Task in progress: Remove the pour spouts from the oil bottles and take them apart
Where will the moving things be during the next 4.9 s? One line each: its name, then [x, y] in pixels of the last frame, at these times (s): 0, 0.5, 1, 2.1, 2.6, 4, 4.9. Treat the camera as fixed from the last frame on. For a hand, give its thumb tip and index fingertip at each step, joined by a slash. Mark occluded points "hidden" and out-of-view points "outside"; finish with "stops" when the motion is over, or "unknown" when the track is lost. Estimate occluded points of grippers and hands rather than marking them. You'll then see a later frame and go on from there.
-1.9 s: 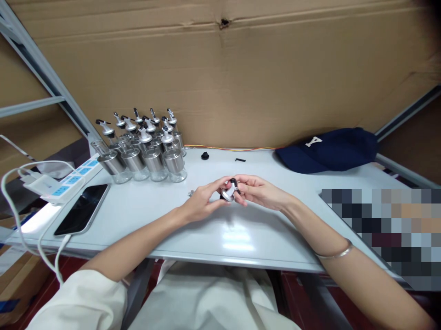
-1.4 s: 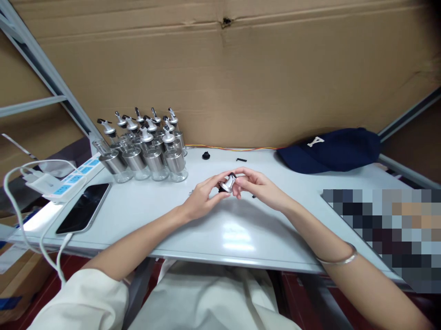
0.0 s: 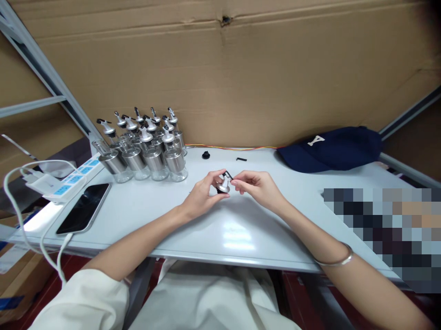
silver pour spout with black stopper: [224, 186] [221, 182] [223, 182] [226, 178] [226, 179] [245, 164] [265, 157]
glass oil bottle with steel sleeve: [136, 161] [136, 161] [136, 161] [136, 161] [136, 161] [135, 160] [238, 198]
black spout lever: [229, 174] [228, 171] [228, 171] [229, 168] [228, 169] [247, 151] [277, 142]
left hand: [228, 196]/[227, 171] [226, 191]/[225, 167] [227, 192]/[226, 168] [229, 193]/[223, 167] [222, 183]/[223, 181] [129, 139]/[124, 131] [249, 180]/[245, 172]
right hand: [231, 182]/[233, 188] [233, 181]/[227, 176] [234, 182]/[229, 179] [231, 185]/[231, 175] [230, 187]/[227, 183] [247, 170]/[244, 168] [257, 167]/[258, 153]

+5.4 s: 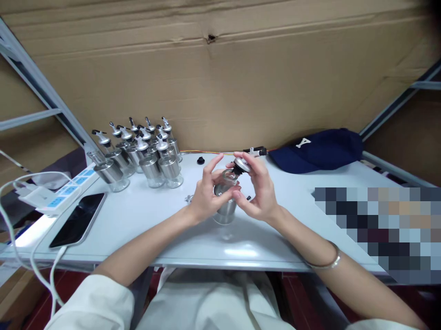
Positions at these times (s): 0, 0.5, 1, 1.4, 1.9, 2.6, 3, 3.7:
silver pour spout with black stopper: [242, 164] [232, 170] [232, 170] [232, 170] [232, 171] [234, 176] stops
black spout lever: [260, 151] [235, 153] [237, 153] [235, 152] [236, 154] [240, 162] stops
left hand: [239, 192]/[223, 156] [239, 192]/[229, 166] [236, 193]/[228, 167] [236, 193]/[227, 168] [238, 194]/[228, 170] [242, 217]/[231, 171] [242, 213]/[231, 169] [243, 212]/[231, 169]
right hand: [232, 192]/[242, 156] [229, 186]/[223, 170] [231, 186]/[229, 169] [232, 185]/[230, 170] [233, 185]/[230, 172] [229, 195]/[232, 180] [230, 193]/[234, 179] [239, 191]/[250, 169]

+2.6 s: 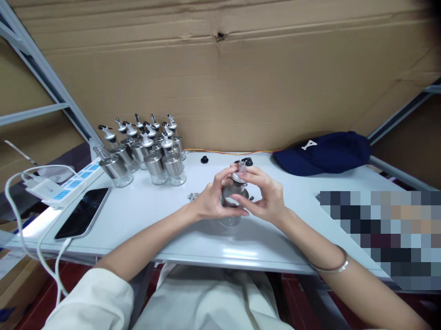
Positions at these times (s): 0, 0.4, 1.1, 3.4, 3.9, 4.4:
silver pour spout with black stopper: [239, 176] [240, 176] [240, 173] [123, 140] stops
glass oil bottle with steel sleeve: [232, 202] [232, 201] [234, 200] [136, 164] stops
silver pour spout: [193, 197] [193, 197] [193, 197] hidden hidden [219, 195]
left hand: [246, 217]/[237, 170] [245, 213]/[237, 169] [247, 212]/[237, 168] [242, 201]/[241, 196] [250, 199]/[249, 198] [228, 200]/[228, 198]
right hand: [234, 195]/[238, 179] [235, 193]/[240, 179] [244, 191]/[257, 169] unknown

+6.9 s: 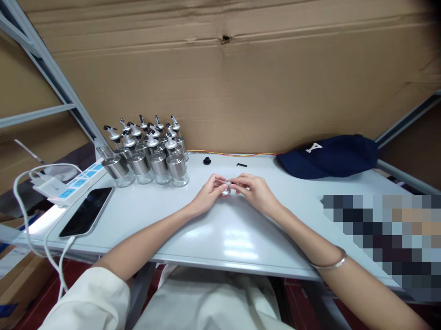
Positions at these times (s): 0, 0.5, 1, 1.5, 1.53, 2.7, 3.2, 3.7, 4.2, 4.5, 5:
left hand: [230, 184]/[225, 183] [230, 185]/[227, 185] [229, 182]/[225, 183] [228, 181]/[224, 182] [228, 181]/[224, 182] [230, 185]/[225, 188] [230, 186]/[225, 189] [229, 182]/[226, 186] [231, 185]/[227, 188] [231, 186]/[227, 188] [211, 173]/[209, 166]
right hand: [229, 184]/[227, 186] [233, 183]/[230, 184] [233, 182]/[228, 173] [236, 178]/[232, 179] [235, 179]/[231, 179] [234, 182]/[231, 184] [234, 183]/[232, 187] [234, 182]/[231, 180] [233, 183]/[233, 188] [234, 184]/[237, 190] [237, 179]/[239, 183]

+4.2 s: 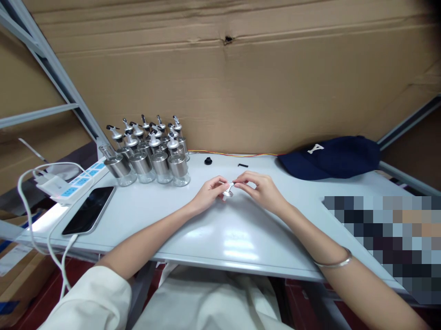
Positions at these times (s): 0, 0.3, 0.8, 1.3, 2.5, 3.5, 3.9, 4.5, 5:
silver pour spout: [228, 192] [228, 193] [229, 186] [232, 186] [237, 179] [234, 182] [232, 184] [231, 187] [232, 183]
round black stopper: [208, 161] [208, 161] [208, 161] [211, 159] [224, 180] [227, 183] [226, 184] [227, 187] [229, 183]
left hand: [233, 185]/[229, 188] [232, 186]/[229, 189] [212, 173]/[210, 166] [210, 161]/[213, 158] [222, 179]/[218, 179] [227, 186]/[222, 179] [227, 188]/[222, 182] [228, 191]/[222, 186] [227, 187]/[223, 183]
right hand: [235, 184]/[235, 189] [235, 184]/[238, 190] [239, 180]/[240, 183] [237, 185]/[245, 185] [244, 177]/[253, 179] [236, 185]/[238, 183] [234, 186]/[235, 186] [232, 189]/[233, 190] [234, 184]/[227, 182]

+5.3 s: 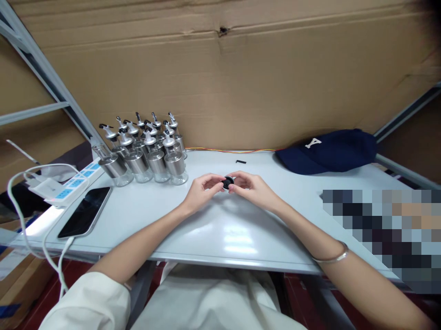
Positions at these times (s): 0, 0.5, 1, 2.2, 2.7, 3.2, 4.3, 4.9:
round black stopper: [228, 183] [227, 188] [228, 193] [228, 190] [228, 189] [227, 189] [227, 196] [225, 192]
black spout lever: [240, 161] [240, 161] [240, 161] [240, 161] [240, 161] [240, 161] [235, 169] [225, 175]
left hand: [226, 186]/[224, 181] [228, 190]/[222, 190] [230, 197]/[223, 200] [227, 194]/[221, 194] [229, 196]/[227, 186] [228, 194]/[230, 184] [231, 202]/[230, 194] [227, 198]/[221, 168]
right hand: [228, 187]/[224, 181] [231, 194]/[227, 187] [231, 198]/[226, 191] [231, 195]/[231, 191] [233, 195]/[236, 191] [231, 191]/[230, 186] [242, 172]/[240, 175] [228, 179]/[224, 176]

